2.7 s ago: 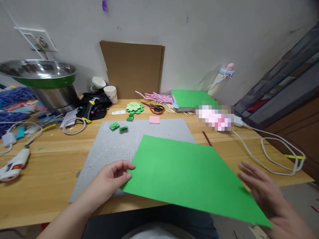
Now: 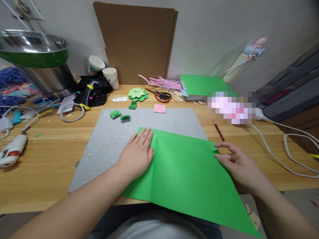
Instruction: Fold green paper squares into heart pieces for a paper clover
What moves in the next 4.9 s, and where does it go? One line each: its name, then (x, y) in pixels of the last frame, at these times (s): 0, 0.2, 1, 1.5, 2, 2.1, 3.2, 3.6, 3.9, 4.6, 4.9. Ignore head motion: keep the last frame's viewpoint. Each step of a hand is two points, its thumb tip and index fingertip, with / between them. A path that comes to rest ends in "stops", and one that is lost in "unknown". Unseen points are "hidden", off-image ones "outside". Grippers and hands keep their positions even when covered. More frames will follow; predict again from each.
large green paper sheet: (192, 174) (193, 175) (187, 151) (191, 157) (216, 153) (219, 141) (178, 98) stops
green paper strip: hidden hidden (148, 128) (149, 130) (145, 146) (146, 146) (146, 142) (146, 146) (146, 145) (191, 163) (202, 179)
right hand: (214, 154)/(214, 148) (216, 156)/(217, 152) (218, 155)/(218, 148) (221, 170)/(223, 164) (251, 169)/(258, 159) (249, 160)/(259, 151) (176, 117)/(175, 109) (145, 130)/(150, 117) (145, 121)/(146, 118) (218, 169)/(218, 160) (228, 165)/(225, 154)

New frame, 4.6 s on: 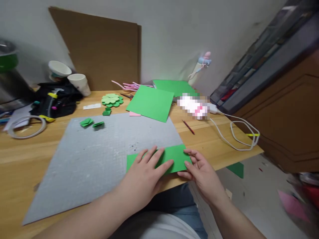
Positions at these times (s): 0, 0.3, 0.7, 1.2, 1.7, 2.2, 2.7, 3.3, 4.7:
green paper strip: (164, 159) (174, 172) (174, 158) (171, 140) (175, 138) (175, 138) (178, 137) (187, 149) (177, 136)
left hand: (157, 181)/(173, 162) (176, 179)/(183, 156) (168, 149)/(167, 138) (166, 141)/(165, 125) (167, 139)/(170, 123) (168, 139)/(171, 124) (173, 137)/(167, 122) (170, 149)/(177, 129) (178, 156)/(180, 141)
right hand: (183, 160)/(185, 152) (190, 155)/(189, 146) (205, 156)/(201, 152) (201, 174)/(195, 167) (201, 174)/(196, 163) (202, 174)/(196, 163) (202, 167)/(206, 154) (210, 134)/(205, 129) (205, 172)/(197, 160)

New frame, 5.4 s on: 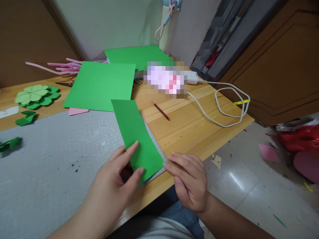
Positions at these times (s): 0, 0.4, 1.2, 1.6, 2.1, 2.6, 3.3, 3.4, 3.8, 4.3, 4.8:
green paper strip: (137, 137) (138, 141) (138, 143) (134, 136) (135, 136) (133, 137) (133, 138) (134, 140) (98, 169) (59, 201) (76, 182)
left hand: (141, 165)/(141, 142) (133, 158)/(133, 140) (132, 157)/(130, 140) (133, 164)/(153, 148) (148, 169)/(153, 148) (147, 171)/(151, 149) (152, 180)/(144, 145) (147, 183)/(144, 155) (69, 210)/(79, 213) outside outside/(94, 210)
right hand: (177, 177)/(164, 166) (177, 176)/(165, 166) (178, 175)/(164, 166) (178, 176)/(164, 168) (198, 153)/(185, 151) (172, 134)/(167, 130) (164, 130)/(158, 125) (164, 135)/(158, 130) (117, 228)/(93, 227) (72, 231)/(77, 226) (80, 181)/(92, 183)

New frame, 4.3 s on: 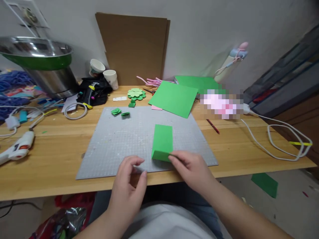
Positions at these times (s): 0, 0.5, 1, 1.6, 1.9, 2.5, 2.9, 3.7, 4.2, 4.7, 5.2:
left hand: (144, 171)/(145, 163) (178, 184)/(173, 158) (181, 184)/(174, 158) (178, 184)/(170, 157) (171, 178)/(171, 159) (170, 177)/(171, 160) (170, 176)/(172, 159) (166, 177)/(165, 157) stops
right hand: (170, 158)/(167, 159) (163, 141)/(167, 146) (166, 141)/(168, 142) (165, 139)/(168, 141) (165, 139)/(168, 141) (164, 139)/(163, 137) (161, 138)/(161, 139) (161, 138)/(158, 139) (161, 138)/(158, 139) (161, 138)/(158, 139) (162, 137)/(155, 139)

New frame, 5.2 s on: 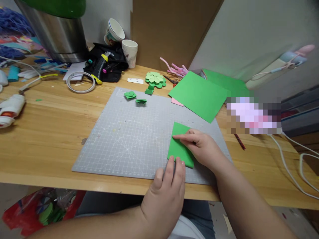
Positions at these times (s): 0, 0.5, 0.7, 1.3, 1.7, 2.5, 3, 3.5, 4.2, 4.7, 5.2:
left hand: (182, 187)/(184, 165) (182, 187)/(184, 165) (182, 186)/(184, 165) (183, 187)/(184, 166) (178, 192)/(180, 166) (172, 153)/(178, 144) (172, 154)/(178, 138) (169, 155)/(178, 139) (168, 154)/(178, 138) (173, 160)/(178, 139) (177, 167)/(182, 145)
right hand: (182, 139)/(173, 138) (182, 139)/(172, 138) (182, 139)/(172, 137) (182, 139)/(172, 137) (182, 139)/(172, 138) (182, 138)/(173, 133) (183, 147)/(177, 144) (182, 168)/(171, 164) (203, 178)/(192, 173) (196, 170)/(191, 151) (190, 165)/(180, 156)

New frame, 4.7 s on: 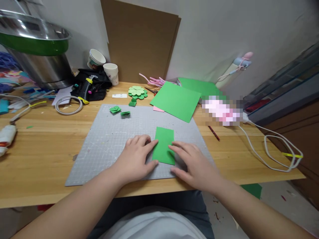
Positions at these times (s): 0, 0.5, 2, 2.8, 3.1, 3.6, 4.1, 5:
green paper strip: (164, 145) (164, 144) (165, 223) (173, 221) (180, 215) outside (165, 193) (162, 191)
left hand: (156, 161)/(159, 142) (160, 167)/(162, 147) outside (157, 198)/(161, 218) (144, 195)/(147, 213) unknown
right hand: (175, 166)/(170, 151) (171, 163)/(162, 156) (231, 195)/(228, 202) (182, 205)/(176, 219) (201, 196)/(193, 206) (186, 212)/(175, 215) (175, 184)/(169, 164) (170, 161)/(162, 156)

